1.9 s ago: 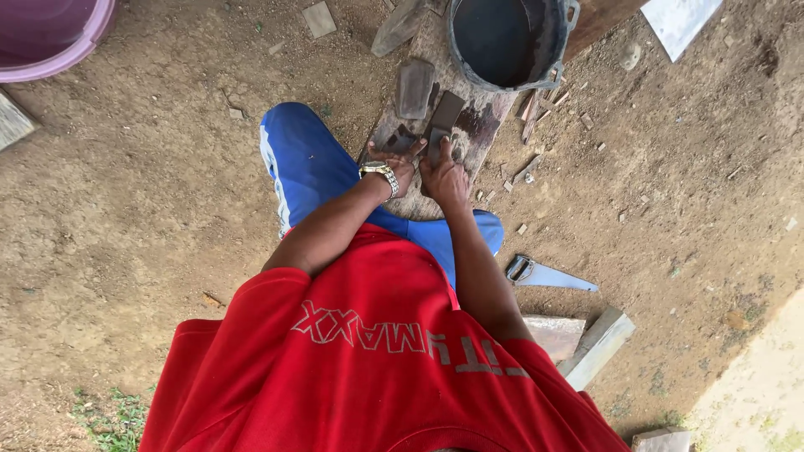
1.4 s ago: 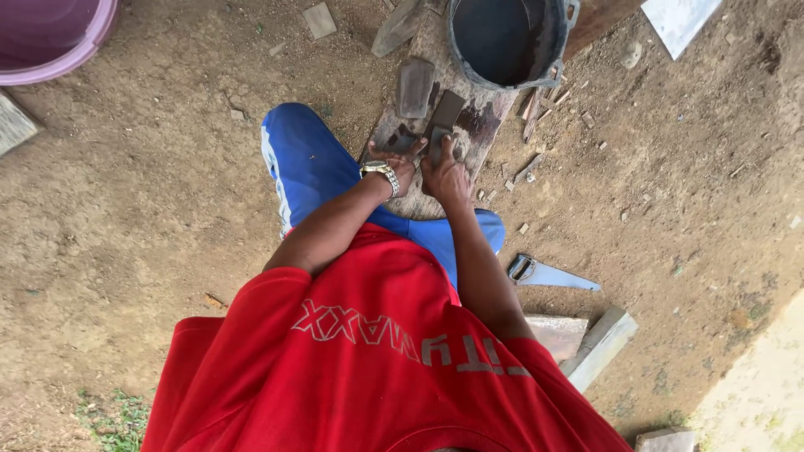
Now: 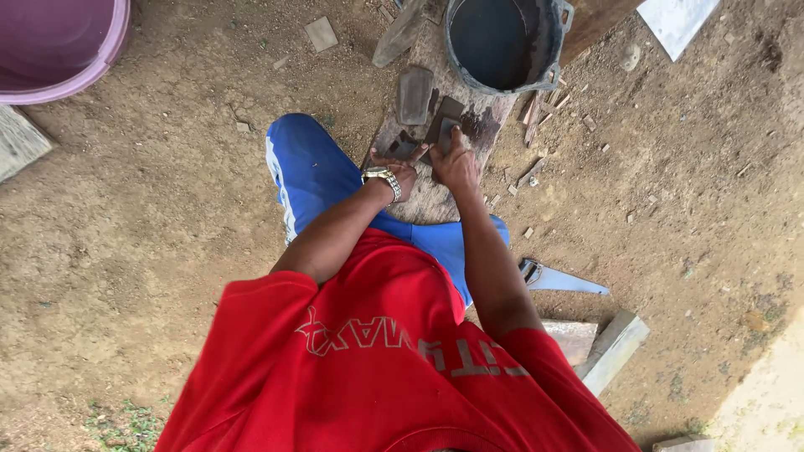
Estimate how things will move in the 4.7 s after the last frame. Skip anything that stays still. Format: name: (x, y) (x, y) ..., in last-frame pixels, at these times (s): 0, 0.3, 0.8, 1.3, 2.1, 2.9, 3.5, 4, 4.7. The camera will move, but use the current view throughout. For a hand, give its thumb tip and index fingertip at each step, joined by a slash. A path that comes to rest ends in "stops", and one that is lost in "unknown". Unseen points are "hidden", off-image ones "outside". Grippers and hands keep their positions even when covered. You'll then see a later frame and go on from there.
left hand: (398, 189)/(408, 182) (397, 190)/(412, 175) (397, 192)/(412, 188) (398, 191)/(411, 184) (400, 189)/(419, 160) (397, 190)/(411, 186) (397, 188)/(421, 153) (400, 190)/(421, 151) (400, 187)/(414, 174)

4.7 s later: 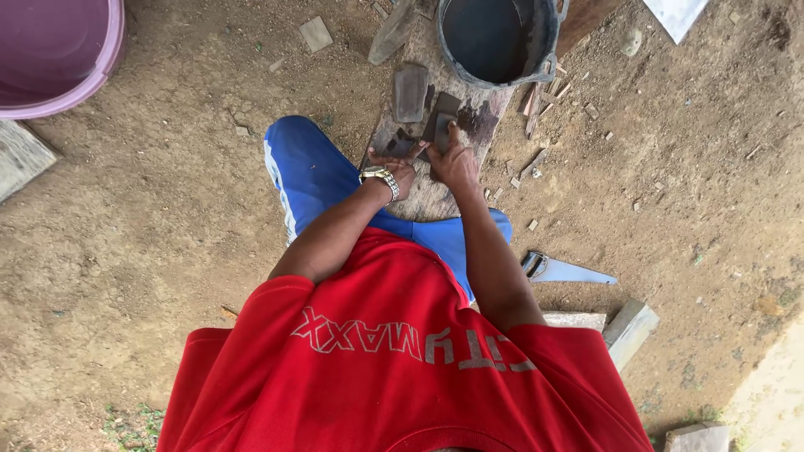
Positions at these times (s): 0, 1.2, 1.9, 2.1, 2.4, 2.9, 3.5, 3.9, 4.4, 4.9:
small dark gray whetstone: (443, 131) (433, 147) (434, 138) (438, 128) (433, 141) (431, 145) (434, 139) (431, 146) stops
right hand: (429, 145)/(454, 121) (420, 163)/(451, 134) (421, 154)/(452, 126) (424, 142)/(455, 115) (421, 157)/(450, 130) (419, 160)/(451, 134) (421, 155)/(451, 128) (418, 161)/(450, 134) stops

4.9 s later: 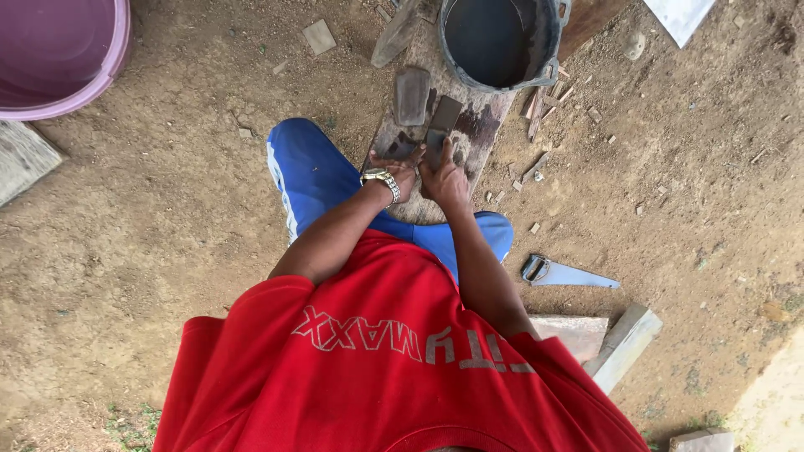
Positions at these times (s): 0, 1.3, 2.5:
small dark gray whetstone: (435, 148) (451, 123) (439, 146)
left hand: (399, 189)/(418, 169) (402, 184)/(413, 172) (403, 186)/(423, 141)
right hand: (421, 163)/(453, 136) (436, 132)/(469, 112) (424, 159)/(458, 137)

